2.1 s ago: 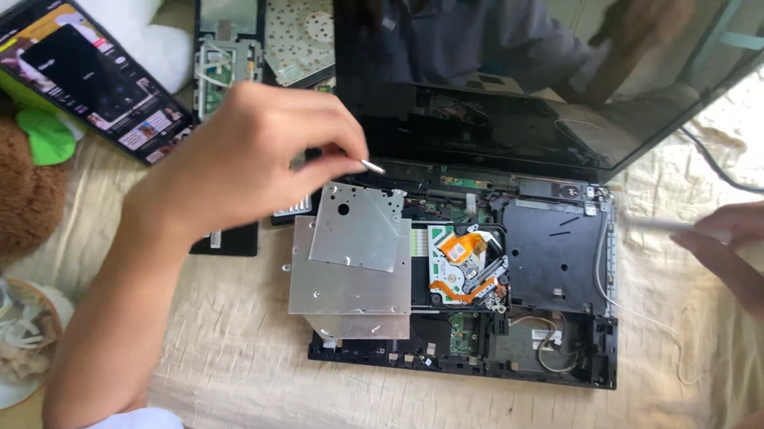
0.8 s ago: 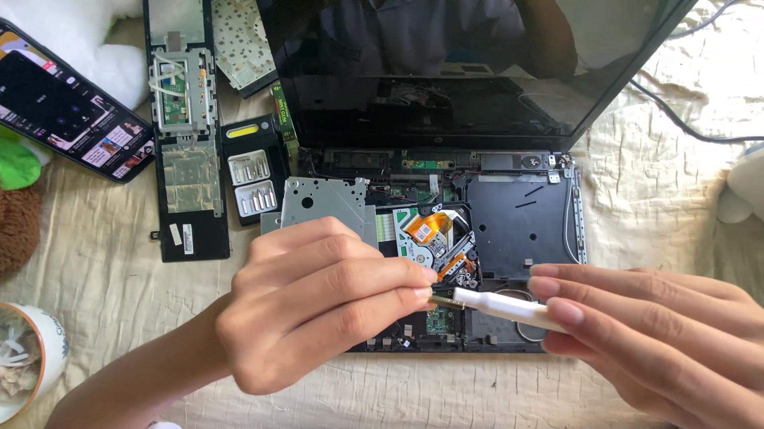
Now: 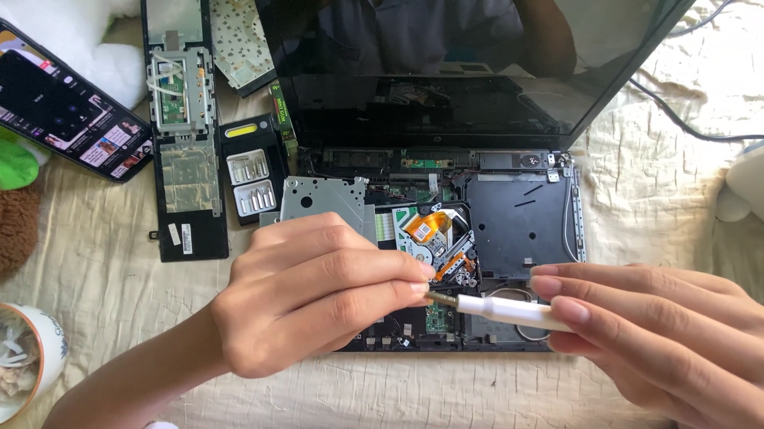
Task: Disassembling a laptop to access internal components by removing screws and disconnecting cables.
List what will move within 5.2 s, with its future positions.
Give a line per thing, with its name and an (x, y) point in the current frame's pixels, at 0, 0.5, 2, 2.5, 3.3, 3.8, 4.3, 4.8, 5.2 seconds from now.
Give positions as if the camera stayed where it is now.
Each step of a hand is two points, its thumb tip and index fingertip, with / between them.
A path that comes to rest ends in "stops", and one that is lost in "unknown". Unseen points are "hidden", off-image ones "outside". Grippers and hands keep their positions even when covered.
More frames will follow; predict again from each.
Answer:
white precision screwdriver: (516, 312) (513, 297) (556, 222) (532, 205) (531, 211) (493, 230) (486, 237) stops
small perforated metal cover plate: (325, 205) (325, 205) (447, 264) (475, 236) (479, 241) (443, 256) (432, 259) stops
left hand: (416, 296)/(421, 290) (410, 279)/(416, 238) (459, 298)/(460, 310) (432, 263)/(432, 206) (421, 284)/(405, 249) (391, 285)/(395, 260) (414, 287)/(412, 220) stops
right hand: (553, 358)/(545, 307) (553, 335)/(547, 290) (522, 240)/(500, 201) (494, 227)/(481, 199) (494, 235)/(482, 209) (453, 249)/(442, 224) (442, 256)/(443, 211) (443, 276)/(442, 219) (443, 276)/(442, 223)

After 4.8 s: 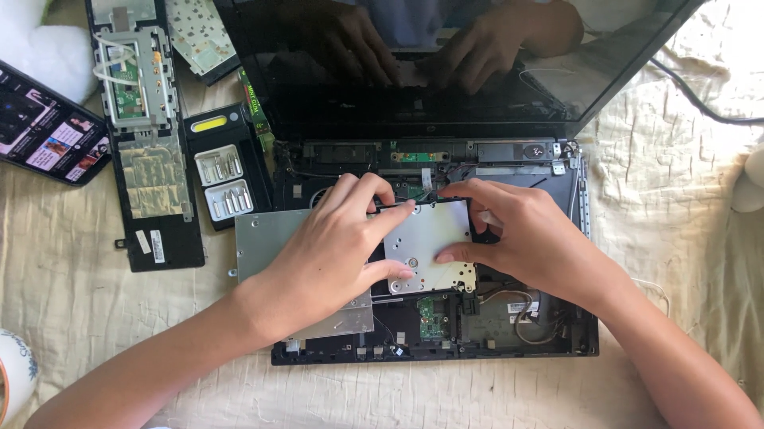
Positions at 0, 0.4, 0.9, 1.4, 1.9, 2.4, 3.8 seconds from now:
white precision screwdriver: (488, 219) (492, 218) (492, 218) (491, 220) (503, 218) (515, 216) (496, 366)
left hand: (408, 270)/(408, 204) (408, 270)/(409, 204) (408, 268)/(414, 208) (406, 269)/(416, 216) (408, 268)/(440, 247) (404, 270)/(433, 249) (424, 274)/(430, 253)
right hand: (442, 261)/(441, 195) (442, 261)/(442, 200) (441, 260)/(441, 198) (440, 262)/(440, 199) (442, 261)/(441, 200) (482, 245)/(472, 184) (516, 373)/(516, 370)

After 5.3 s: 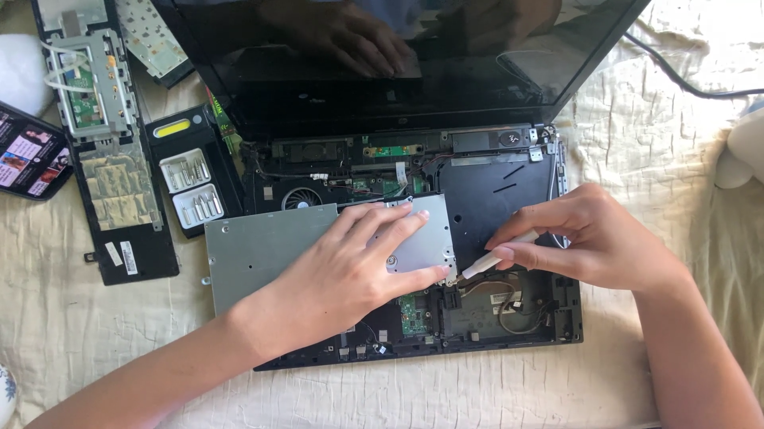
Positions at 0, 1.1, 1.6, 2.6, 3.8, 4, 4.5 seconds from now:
left hand: (390, 274)/(447, 267) (400, 279)/(447, 265) (398, 285)/(448, 274) stops
right hand: (503, 255)/(494, 253) (495, 256)/(489, 252) (497, 256)/(489, 252) (500, 262)/(494, 255) (499, 262)/(495, 255) (493, 274)/(493, 259) (488, 282)/(500, 271)

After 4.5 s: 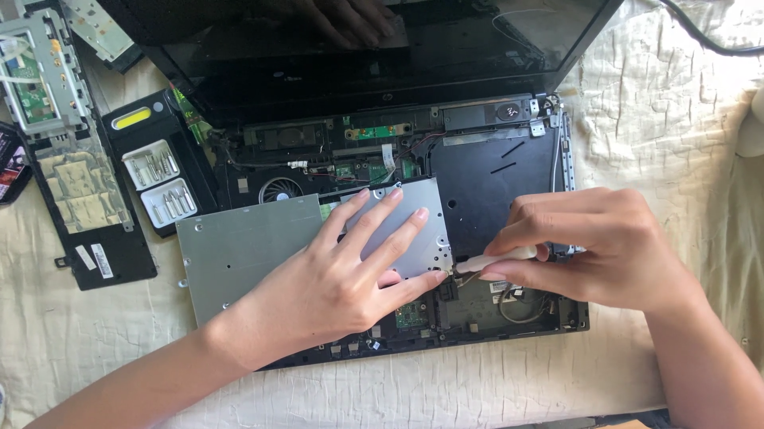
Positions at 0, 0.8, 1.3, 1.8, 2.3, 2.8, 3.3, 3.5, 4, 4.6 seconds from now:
white precision screwdriver: (493, 259) (490, 266) (460, 280) hidden hidden hidden hidden (457, 291) hidden hidden
small perforated metal cover plate: (413, 234) (415, 232) (415, 233) (411, 235) (411, 237) (400, 238) stops
metal screwdriver bit: (451, 271) (449, 272) (444, 275) hidden hidden hidden hidden (440, 283) hidden hidden
left hand: (394, 280)/(444, 265) (393, 282)/(439, 268) (394, 274)/(432, 256) (392, 279)/(426, 256) (393, 280)/(431, 259) (394, 281)/(420, 262) stops
right hand: (488, 277)/(502, 265) (480, 281)/(500, 272) (469, 288)/(470, 288) (475, 285)/(463, 273) (498, 327)/(453, 288) (446, 318)/(461, 292) (463, 316)/(447, 264) (449, 299)/(474, 281) (458, 313)/(445, 269) (463, 325)/(432, 283)

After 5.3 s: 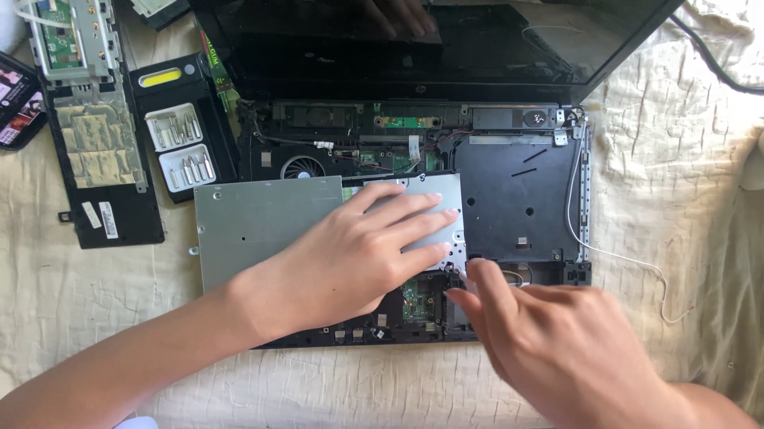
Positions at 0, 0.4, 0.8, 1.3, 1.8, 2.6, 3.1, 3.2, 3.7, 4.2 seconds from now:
small perforated metal cover plate: (424, 220) (408, 198) stops
left hand: (403, 258)/(436, 250) (472, 287)/(469, 261) (473, 280)/(474, 267) (464, 281)/(471, 277) (460, 293)/(482, 272) (473, 296)/(476, 285) (457, 290)/(478, 279) (456, 290)/(477, 279) (457, 294)/(472, 278) (457, 288)/(470, 285)
right hand: (467, 294)/(489, 277) (473, 267)/(501, 277) (499, 313)/(483, 261) (505, 311)/(493, 272) (483, 295)/(506, 280) (505, 322)/(490, 288) (501, 307)/(486, 276) (491, 305)/(484, 280) (473, 288)/(491, 306) (498, 314)/(488, 279)

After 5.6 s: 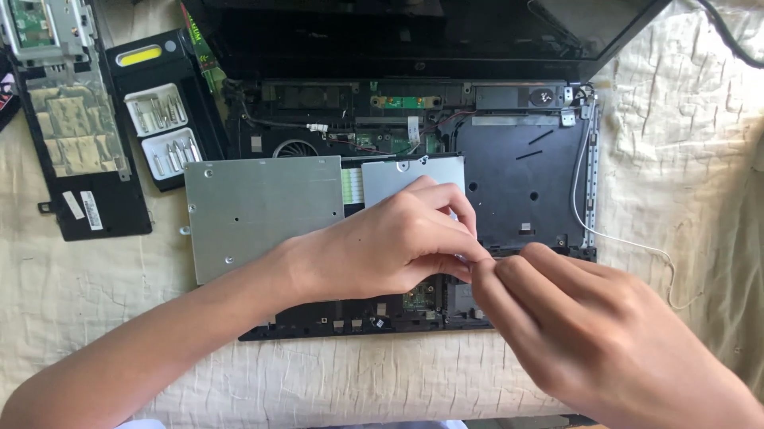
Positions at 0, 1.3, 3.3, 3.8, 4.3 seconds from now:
white precision screwdriver: hidden (472, 264) hidden hidden (719, 192)
left hand: (459, 278)/(480, 273) (389, 242)/(497, 187) (16, 90)/outside outside (74, 196)/(76, 217)
right hand: (514, 301)/(486, 263) (500, 286)/(491, 284) unknown

